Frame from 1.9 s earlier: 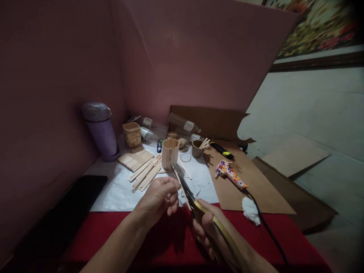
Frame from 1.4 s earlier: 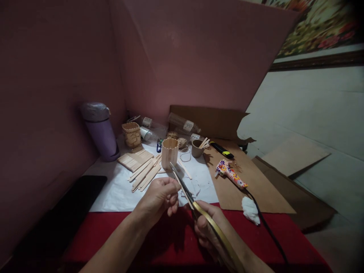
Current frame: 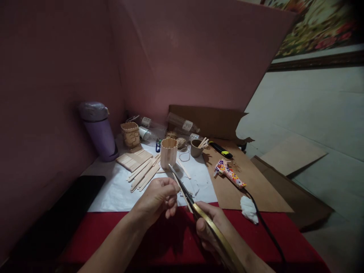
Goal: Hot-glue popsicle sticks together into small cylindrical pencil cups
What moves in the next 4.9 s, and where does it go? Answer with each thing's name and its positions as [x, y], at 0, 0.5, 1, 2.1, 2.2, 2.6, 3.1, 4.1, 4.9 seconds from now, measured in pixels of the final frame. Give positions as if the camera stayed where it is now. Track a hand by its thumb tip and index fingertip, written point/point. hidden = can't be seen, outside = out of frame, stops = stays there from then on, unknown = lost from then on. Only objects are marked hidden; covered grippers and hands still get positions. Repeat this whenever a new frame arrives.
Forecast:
gold-handled scissors: [195, 207] [203, 195] [204, 184] [216, 194] stops
thin split popsicle stick: [181, 189] [182, 189] [181, 190] [177, 181] [177, 180] [175, 181] [176, 182] [186, 166] [188, 165]
thin popsicle stick offcut: hidden hidden hidden hidden hidden hidden [175, 196] [188, 199] [188, 199]
cylindrical popsicle-stick cup: [169, 153] [169, 153] [169, 153] [169, 153] [169, 153] [169, 153] [169, 153] [168, 153] [179, 165]
left hand: [184, 186]/[175, 193] [183, 184]/[174, 191] [182, 184]/[173, 190] [179, 179]/[171, 185] [178, 176]/[172, 181] [170, 168]/[171, 176] [168, 167]/[167, 175] [177, 159]/[167, 147] [187, 163]/[182, 157]
right hand: [197, 219]/[190, 219] [203, 203]/[202, 198] [208, 190]/[208, 188] [172, 186]/[180, 194] [172, 187]/[180, 193] [178, 187]/[176, 193] [180, 188]/[179, 193] [188, 175]/[189, 177] [194, 173]/[191, 176]

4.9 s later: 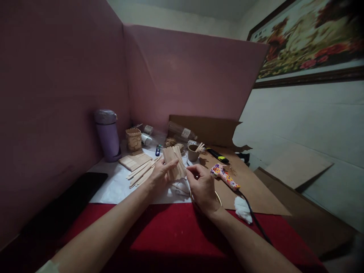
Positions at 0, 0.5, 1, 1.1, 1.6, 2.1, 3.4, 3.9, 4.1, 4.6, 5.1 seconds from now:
right hand: [187, 169]/[185, 173] [182, 172]/[180, 175] [181, 173]/[181, 178] [182, 173]/[181, 179] [183, 177]/[181, 180] [182, 176]/[181, 178] [184, 176]/[182, 178] [183, 175]/[182, 177] [185, 172]/[182, 176] [183, 174]/[183, 177] [181, 170]/[183, 177]

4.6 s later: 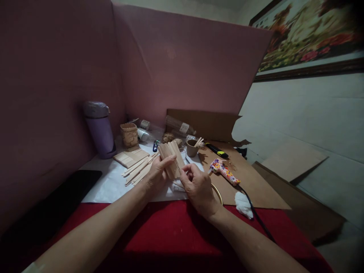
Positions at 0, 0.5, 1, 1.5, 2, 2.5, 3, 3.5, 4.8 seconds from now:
thin split popsicle stick: [177, 161] [176, 160] [177, 158] [175, 160] [175, 160] [185, 167] [189, 168] [187, 170] [186, 170]
cylindrical popsicle-stick cup: [171, 160] [171, 160] [170, 159] [170, 160] [171, 161] [179, 169] [182, 171] stops
left hand: [177, 155]/[175, 150] [177, 155]/[173, 152] [175, 155]/[173, 152] [175, 159]/[176, 154] [173, 155]/[176, 153] [185, 162]/[186, 161] [190, 165]/[187, 164] stops
right hand: [182, 171]/[181, 173] [179, 166]/[181, 174] [184, 166]/[184, 169] [184, 176]/[172, 168] [184, 176]/[174, 176] [194, 154]/[186, 148] [190, 150]/[184, 153] [189, 158]/[186, 155] [189, 156]/[186, 153]

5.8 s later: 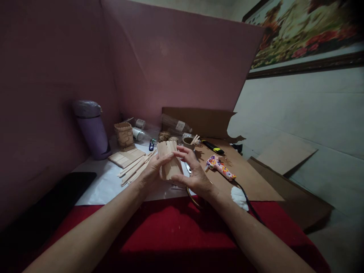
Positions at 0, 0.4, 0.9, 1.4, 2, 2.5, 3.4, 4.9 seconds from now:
left hand: [175, 154]/[175, 150] [167, 149]/[176, 150] [174, 158]/[175, 150] [172, 156]/[174, 151] [172, 157]/[175, 154] [169, 155]/[173, 151] stops
right hand: [170, 176]/[171, 154] [170, 175]/[170, 154] [170, 177]/[171, 155] [176, 169]/[172, 158] [174, 172]/[172, 163] [178, 167]/[174, 160] [175, 171]/[169, 171] [175, 171]/[169, 173]

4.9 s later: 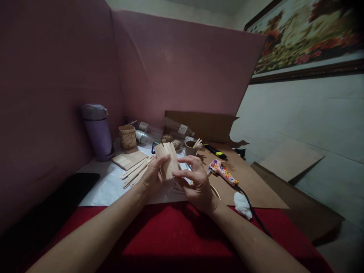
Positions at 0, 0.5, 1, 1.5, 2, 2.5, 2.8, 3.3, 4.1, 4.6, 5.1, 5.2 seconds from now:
left hand: [171, 156]/[174, 154] [172, 156]/[175, 155] [172, 158]/[175, 156] [172, 157]/[174, 156] [171, 157]/[175, 155] [170, 154]/[176, 156] [170, 154]/[176, 156] [171, 153]/[175, 156] [167, 151]/[170, 153] [163, 149]/[164, 149] [167, 150]/[165, 151] [168, 150]/[164, 150]

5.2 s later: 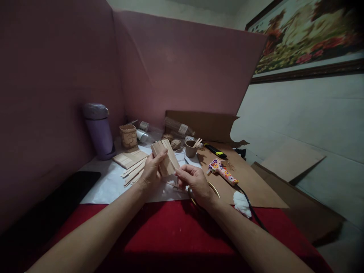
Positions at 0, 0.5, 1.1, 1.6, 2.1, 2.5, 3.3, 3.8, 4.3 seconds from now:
thin split popsicle stick: [172, 162] [172, 164] [179, 157] [178, 165] [176, 167] hidden hidden hidden hidden
cylindrical popsicle-stick cup: [165, 158] [165, 161] [163, 159] [160, 157] [162, 161] [168, 167] [175, 159] [181, 163] [183, 166]
left hand: [168, 150]/[165, 150] [166, 148]/[164, 150] [163, 149]/[168, 148] [153, 143]/[164, 143] [157, 145]/[171, 146] [165, 148]/[172, 146] [183, 166]/[176, 148] [189, 175]/[178, 149] [190, 176]/[181, 152]
right hand: [175, 169]/[177, 177] [177, 172]/[181, 178] [181, 167]/[182, 172] [180, 168]/[179, 173] [178, 168]/[175, 178] [168, 180]/[169, 164] [172, 173]/[178, 157] [175, 174]/[182, 159] [178, 171]/[185, 153]

